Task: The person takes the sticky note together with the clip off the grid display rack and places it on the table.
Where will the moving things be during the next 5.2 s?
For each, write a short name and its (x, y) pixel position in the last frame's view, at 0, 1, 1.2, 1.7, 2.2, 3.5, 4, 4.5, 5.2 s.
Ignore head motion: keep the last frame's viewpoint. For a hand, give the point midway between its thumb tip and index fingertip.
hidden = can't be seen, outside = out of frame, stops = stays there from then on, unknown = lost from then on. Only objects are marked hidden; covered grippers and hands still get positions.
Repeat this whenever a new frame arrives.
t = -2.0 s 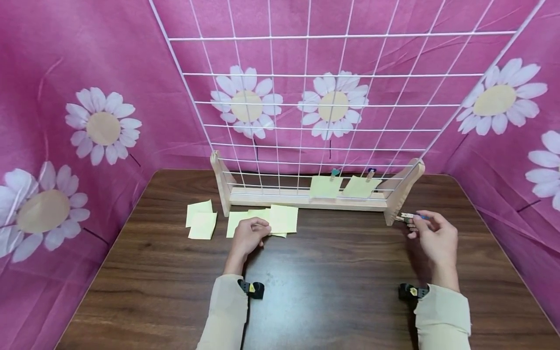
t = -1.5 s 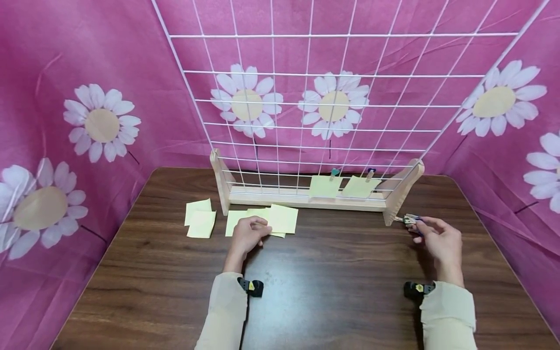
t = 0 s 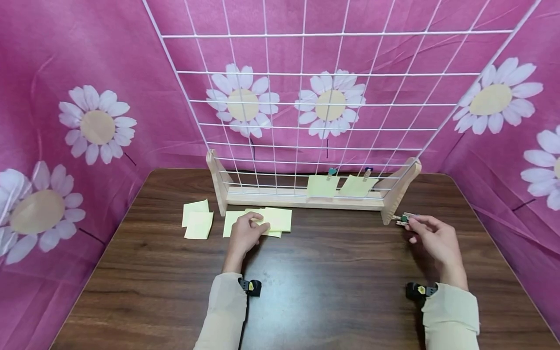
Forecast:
yellow sticky note: (277, 220) (266, 220) stops
left hand: (271, 223) (291, 207) (298, 201) (309, 193) (312, 192) (316, 184) stops
right hand: (419, 220) (380, 195) (366, 183) (338, 173) (334, 172) (336, 174) (338, 176) (341, 178) (348, 177)

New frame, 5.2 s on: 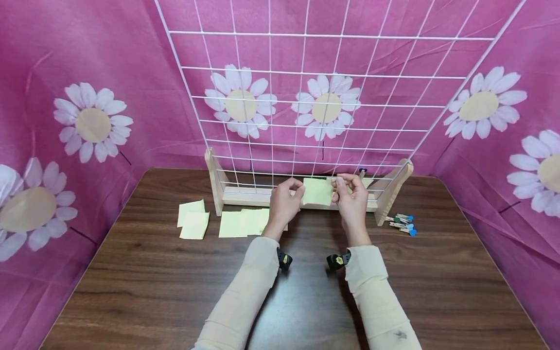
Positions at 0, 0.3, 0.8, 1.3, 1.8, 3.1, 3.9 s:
yellow sticky note: (318, 192) (317, 193) (312, 199) (306, 204) (302, 210) (296, 215) (294, 216)
wooden clip with green ornament: (336, 179) (337, 182) (344, 187) (351, 190) (361, 194) (382, 206) (396, 213)
left hand: (310, 187) (309, 189) (304, 195) (298, 200) (293, 206) (288, 211) (286, 213)
right hand: (344, 178) (348, 179) (356, 185) (363, 188) (372, 191) (394, 204) (411, 210)

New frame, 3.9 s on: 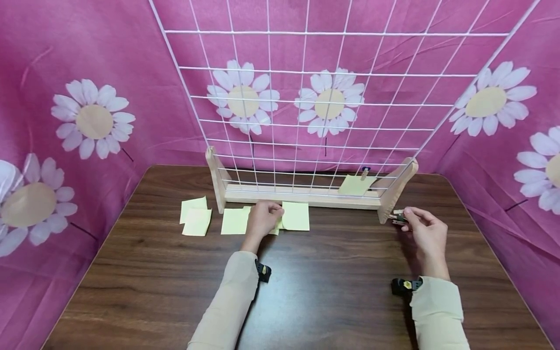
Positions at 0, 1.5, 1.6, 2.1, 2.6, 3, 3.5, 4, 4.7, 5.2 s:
yellow sticky note: (296, 216) (305, 224) stops
yellow sticky note: (355, 186) (355, 186) (355, 186) (355, 186) (355, 186) (355, 186) (355, 186) (355, 186) (355, 186) (369, 187)
left hand: (288, 212) (287, 211) (288, 210) (298, 205) (305, 202) (319, 201) (337, 199) (342, 193) (352, 188) (356, 191)
right hand: (415, 209) (418, 218) (418, 217) (414, 215) (408, 211) (395, 200) (382, 179) (375, 172) stops

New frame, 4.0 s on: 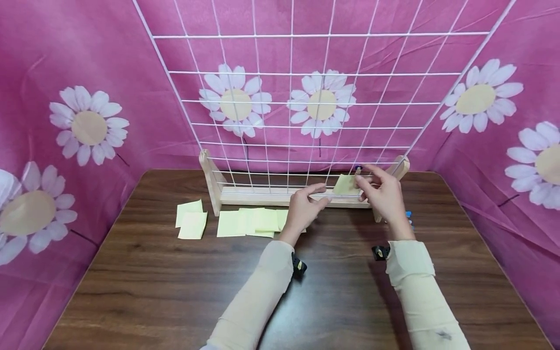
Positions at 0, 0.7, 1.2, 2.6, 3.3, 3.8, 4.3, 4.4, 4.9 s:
yellow sticky note: (347, 185) (347, 185) (350, 186) (350, 189) (343, 191) (338, 193) (333, 195) (332, 195) (328, 197)
wooden clip with navy ornament: (358, 172) (358, 172) (360, 174) (362, 177) (364, 176) (365, 176) (365, 177) stops
left hand: (335, 192) (345, 188) (349, 190) (347, 193) (341, 195) (333, 196) (328, 197) (328, 198) (324, 200)
right hand: (367, 171) (365, 168) (368, 169) (376, 176) (376, 175) (379, 175) (379, 177) stops

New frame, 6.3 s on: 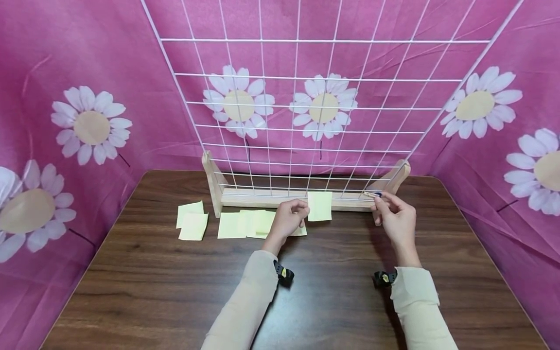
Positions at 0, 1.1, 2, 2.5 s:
yellow sticky note: (320, 206) (317, 219) (314, 222) (314, 226)
wooden clip with navy ornament: (373, 193) (391, 206) (399, 211) (403, 217)
left hand: (316, 210) (312, 217) (309, 219) (308, 220)
right hand: (386, 195) (403, 208) (412, 213) (415, 221)

